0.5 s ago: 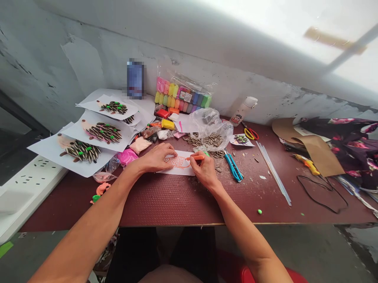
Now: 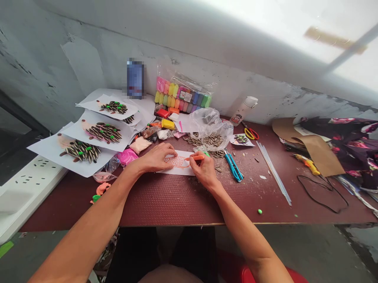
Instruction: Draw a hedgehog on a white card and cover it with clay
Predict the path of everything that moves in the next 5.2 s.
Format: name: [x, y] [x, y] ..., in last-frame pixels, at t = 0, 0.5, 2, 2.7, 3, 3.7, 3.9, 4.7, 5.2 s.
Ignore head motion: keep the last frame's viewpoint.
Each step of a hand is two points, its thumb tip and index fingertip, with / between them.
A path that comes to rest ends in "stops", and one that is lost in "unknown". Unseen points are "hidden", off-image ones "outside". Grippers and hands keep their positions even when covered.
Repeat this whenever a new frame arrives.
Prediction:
left hand: [170, 165]/[177, 159] [171, 165]/[176, 159] [171, 165]/[176, 159] [171, 165]/[176, 159] [170, 165]/[177, 159] [171, 165]/[176, 159] [172, 164]/[176, 159] [172, 156]/[173, 156] [174, 169]/[177, 155]

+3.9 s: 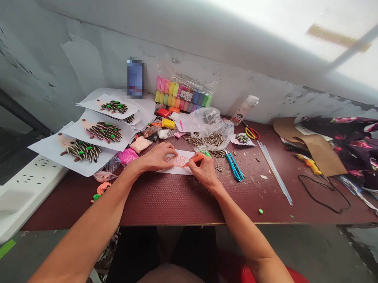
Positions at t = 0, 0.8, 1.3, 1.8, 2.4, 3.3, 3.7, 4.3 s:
orange marker pen: [195, 160] [200, 157] [201, 155] [204, 152] [201, 156] stops
left hand: [173, 163]/[177, 158] [173, 155]/[173, 155] [175, 169]/[177, 155] [178, 170]/[181, 155] [185, 173]/[188, 155] stops
right hand: [191, 161]/[190, 166] [195, 157]/[194, 161] [196, 155]/[195, 159] [199, 150]/[199, 155] [197, 156]/[196, 160] stops

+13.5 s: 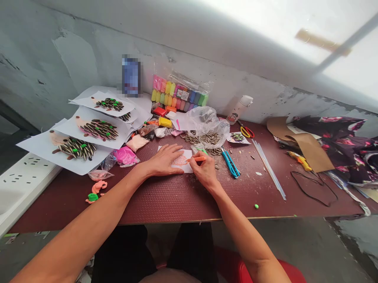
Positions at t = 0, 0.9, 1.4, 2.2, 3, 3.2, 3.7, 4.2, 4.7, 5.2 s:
orange marker pen: [197, 159] [197, 158] [197, 158] [199, 158] [201, 157] [202, 157] [209, 155] [206, 157] [203, 157] [200, 158]
left hand: [182, 172]/[185, 153] [182, 172]/[185, 153] [182, 172]/[185, 153] [182, 172]/[185, 154] [169, 148]/[172, 145] [167, 147]/[170, 145] [166, 147]/[169, 146] [167, 149]/[168, 148] [165, 149]/[167, 148] [162, 147]/[165, 147]
right hand: [193, 158]/[193, 163] [193, 158]/[194, 163] [193, 158]/[194, 163] [196, 157]/[196, 160] [197, 148]/[201, 159] [197, 147]/[201, 161] [203, 145]/[208, 155] [202, 151]/[205, 161] [202, 152]/[207, 164] [198, 155]/[201, 163]

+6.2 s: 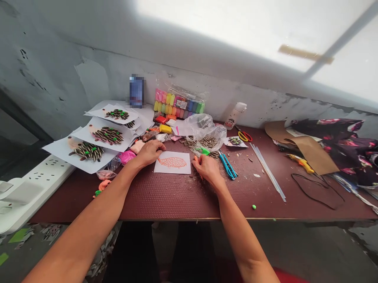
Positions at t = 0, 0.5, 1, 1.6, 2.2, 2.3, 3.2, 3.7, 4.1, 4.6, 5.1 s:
orange marker pen: [196, 161] [195, 161] [195, 162] [195, 162] [196, 165] [198, 170] [195, 155] [193, 156] [194, 157] [187, 159] [186, 159]
left hand: [160, 150]/[165, 151] [159, 148]/[164, 149] [161, 149]/[164, 150] [162, 150]/[164, 151] [162, 150]/[164, 151] [163, 150]/[165, 151] [175, 168]/[178, 158] [175, 167]/[178, 159] [174, 168]/[178, 159] stops
right hand: [195, 159]/[198, 164] [193, 159]/[197, 166] [193, 159]/[197, 166] [193, 159]/[197, 168] [194, 160]/[198, 169] [195, 159]/[198, 168] [196, 152]/[195, 155] [194, 153]/[193, 155] [195, 153]/[196, 156] [187, 156]/[188, 160] [186, 157]/[186, 160]

